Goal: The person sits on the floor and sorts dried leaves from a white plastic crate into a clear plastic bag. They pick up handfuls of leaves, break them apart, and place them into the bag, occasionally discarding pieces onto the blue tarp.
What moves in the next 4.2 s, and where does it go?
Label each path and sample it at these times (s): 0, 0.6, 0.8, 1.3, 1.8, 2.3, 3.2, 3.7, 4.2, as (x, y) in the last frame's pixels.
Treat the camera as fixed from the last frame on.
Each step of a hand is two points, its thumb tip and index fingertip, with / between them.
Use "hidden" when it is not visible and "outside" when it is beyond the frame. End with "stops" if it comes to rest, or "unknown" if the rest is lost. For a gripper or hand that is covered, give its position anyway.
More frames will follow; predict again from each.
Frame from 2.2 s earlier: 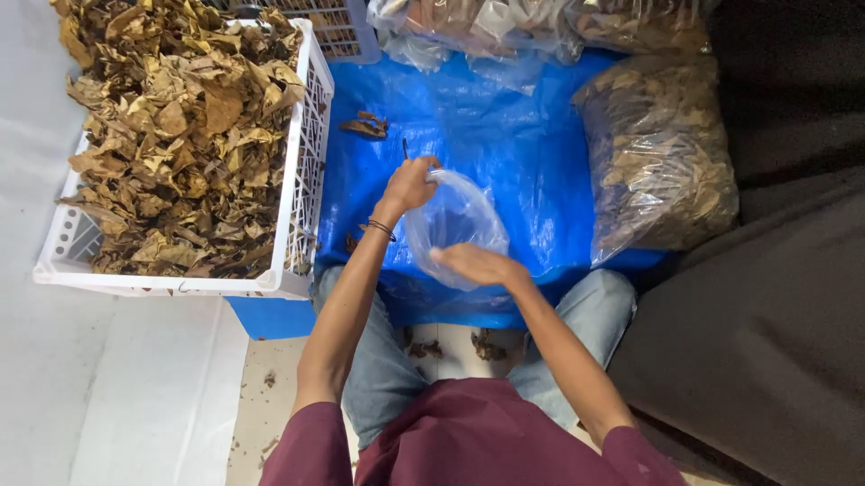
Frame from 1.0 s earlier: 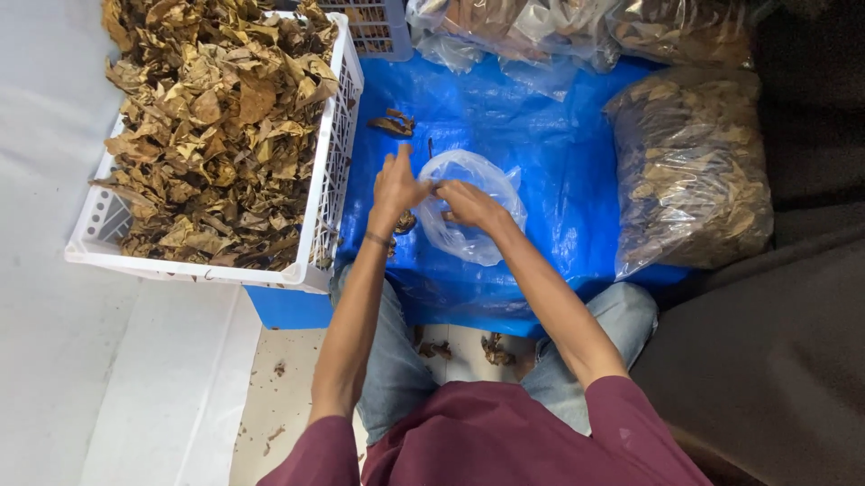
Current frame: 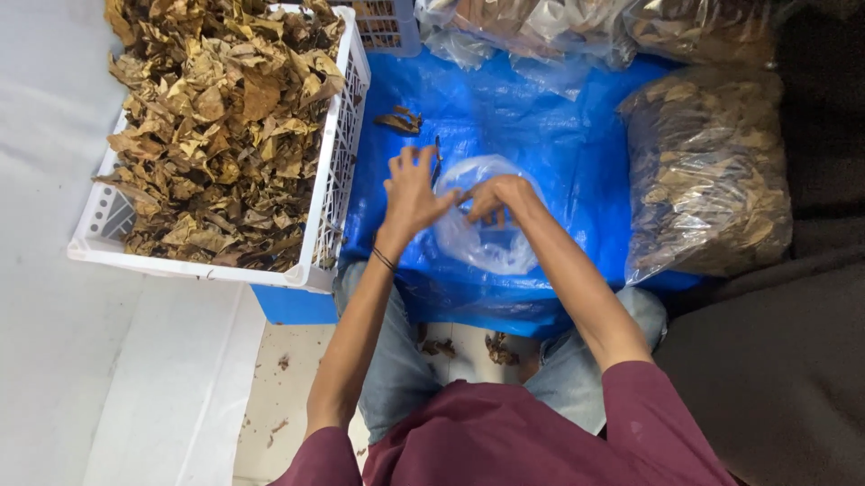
clear plastic bag: (487, 216) (498, 200) (492, 197) (493, 207) (490, 220) (484, 220) (478, 206) stops
handful of dark brown leaves: hidden hidden hidden hidden hidden hidden hidden (212, 86) (189, 79)
left hand: (458, 188)/(437, 150) (460, 233)/(473, 237) (450, 231)/(464, 228) (447, 229)/(460, 228) (454, 250)/(463, 226) (408, 228)/(413, 211) (163, 105)/(149, 75) (216, 100)/(195, 81) (188, 86)/(169, 54)
right hand: (473, 222)/(464, 199) (489, 232)/(479, 194) (490, 208)/(484, 206) (497, 218)/(488, 223) (487, 219)/(479, 222) (447, 210)/(441, 209) (261, 86)/(208, 32) (247, 92)/(233, 82) (226, 83)/(203, 61)

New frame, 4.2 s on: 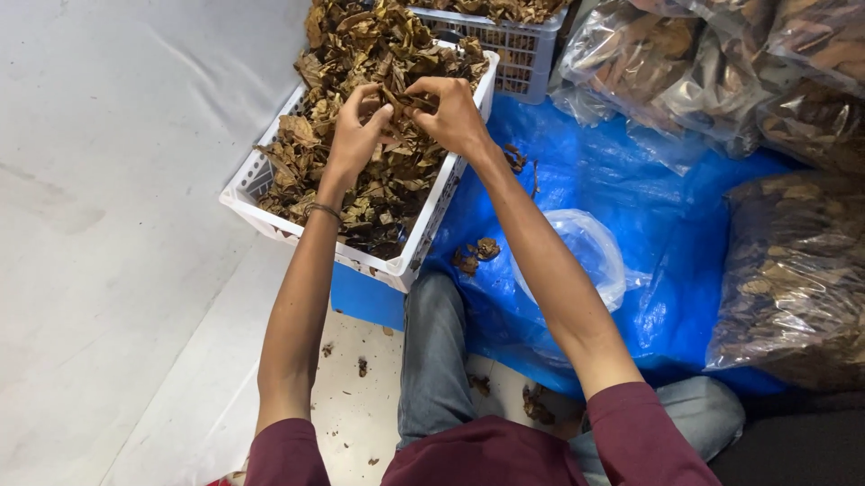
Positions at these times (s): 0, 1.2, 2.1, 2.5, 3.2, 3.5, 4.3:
handful of dark brown leaves: (395, 105) (575, 264) (596, 278) (596, 281) (599, 282) (582, 282) (582, 282)
bunch with long yellow leaf: hidden (472, 133) (472, 133) (472, 133) (472, 133) (472, 133) (421, 127)
left hand: (389, 110)/(382, 83) (573, 271)/(567, 255) (587, 272)/(570, 264) (603, 301)/(586, 263) (590, 307)/(596, 285) (566, 281)/(570, 264) (372, 170)/(401, 124)
right hand: (414, 113)/(405, 94) (596, 281)/(589, 262) (609, 296)/(605, 272) (607, 300)/(605, 278) (610, 299)/(607, 281) (592, 271)/(590, 251) (449, 158)/(436, 156)

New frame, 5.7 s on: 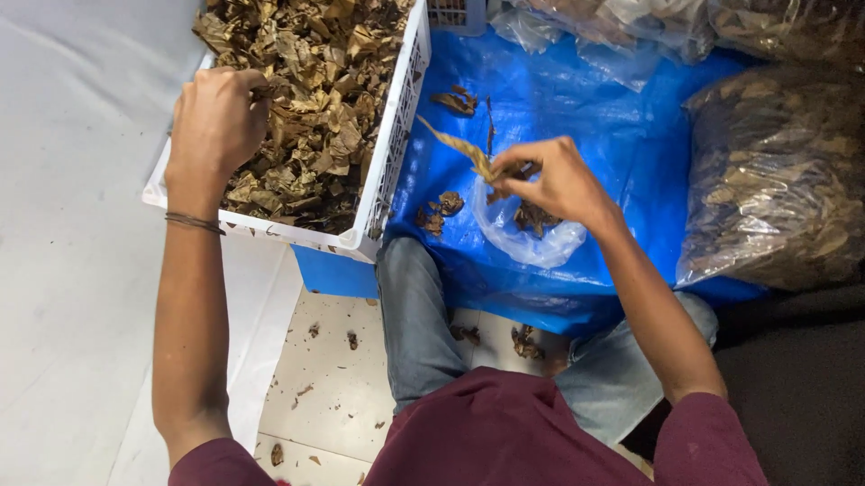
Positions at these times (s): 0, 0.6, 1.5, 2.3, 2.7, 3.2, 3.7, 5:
clear plastic bag: (530, 219) (530, 219) (530, 219) (539, 208) (550, 214) (546, 214) (549, 218) (548, 208)
bunch with long yellow leaf: (487, 165) (535, 202) (555, 199) (546, 206) (527, 201) (531, 197) hidden hidden
small bunch of tan leaves: (266, 93) (475, 151) (535, 202) hidden hidden hidden hidden hidden
left hand: (251, 102)/(263, 89) (445, 141)/(461, 142) (529, 211)/(539, 192) (507, 197)/(493, 160) (503, 186)/(505, 178) (503, 178)/(491, 172) (512, 222)/(496, 199) (517, 215)/(497, 184)
right hand: (496, 187)/(488, 170) (549, 224)/(539, 210) (552, 209)/(566, 199) (531, 224)/(534, 194) (546, 210)/(542, 202) (531, 209)/(528, 196) (518, 228)/(520, 204) (528, 240)/(523, 185)

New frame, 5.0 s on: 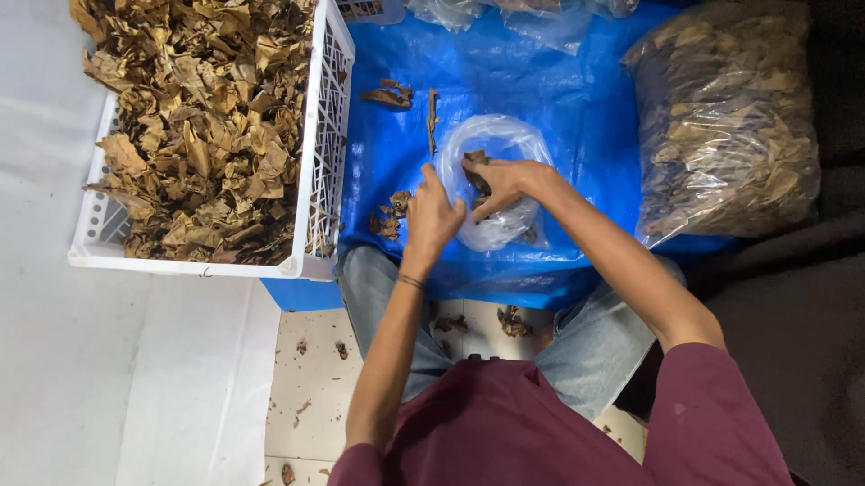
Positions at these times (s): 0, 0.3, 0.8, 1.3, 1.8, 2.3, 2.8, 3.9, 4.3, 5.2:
left hand: (459, 200)/(432, 170) (441, 153)/(457, 121) (479, 151)/(488, 108) (490, 134)/(500, 96) (433, 152)/(441, 141) (468, 205)/(425, 155) (479, 226)/(409, 194) (395, 231)/(363, 195) (204, 206)/(178, 185) (210, 209)/(214, 188)
right hand: (478, 223)/(464, 165) (471, 200)/(479, 170) (482, 214)/(470, 181) (473, 230)/(464, 189) (483, 221)/(466, 188) (465, 210)/(469, 179) (471, 200)/(480, 173) (459, 168)/(453, 151) (243, 152)/(233, 137) (237, 144)/(226, 152)

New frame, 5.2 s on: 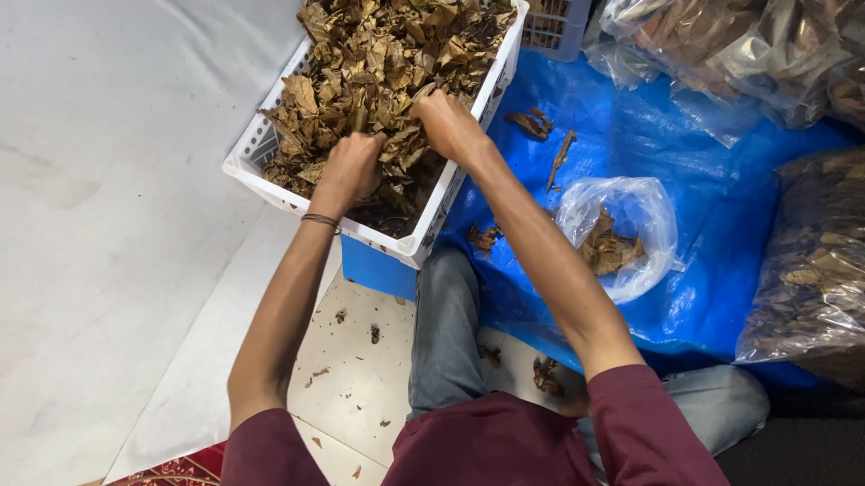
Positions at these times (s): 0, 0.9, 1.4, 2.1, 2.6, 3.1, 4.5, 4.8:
handful of dried leaves: (399, 128) (538, 88) (659, 193) (646, 217) (639, 224) (636, 234) (612, 246) (612, 246)
left hand: (370, 164)/(381, 148) (490, 124)/(503, 87) (651, 207)/(653, 187) (640, 225)/(644, 208) (657, 217)/(662, 209) (646, 219)/(671, 203) (413, 112)/(408, 80) (361, 155)/(363, 86)
right hand: (428, 120)/(415, 123) (574, 97)/(570, 62) (690, 217)/(692, 191) (675, 238)/(679, 213) (685, 229)/(680, 222) (693, 227)/(688, 221) (463, 123)/(458, 85) (417, 123)/(373, 89)

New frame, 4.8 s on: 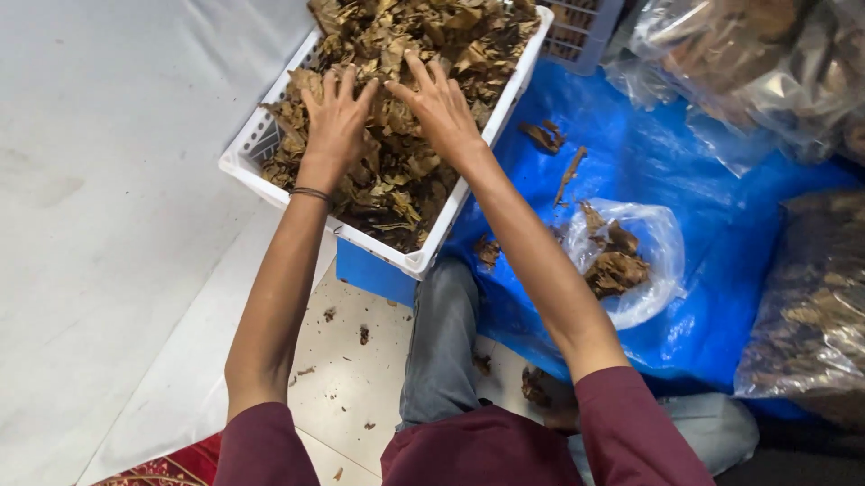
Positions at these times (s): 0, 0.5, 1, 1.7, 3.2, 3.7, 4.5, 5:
handful of dried leaves: hidden (383, 98) (395, 108) (466, 90) (658, 243) (643, 245) (625, 247) (625, 247)
left hand: (369, 147)/(376, 74) (367, 137)/(371, 119) (379, 134)/(382, 113) (437, 118)/(451, 84) (632, 257)/(671, 216) (607, 264)/(630, 240) (586, 227)/(598, 198) (585, 218)/(588, 202)
right hand: (431, 117)/(387, 78) (405, 110)/(398, 104) (408, 112)/(402, 101) (479, 103)/(479, 83) (670, 261)/(678, 217) (678, 271)/(685, 209) (646, 249)/(649, 238) (648, 250)/(653, 233)

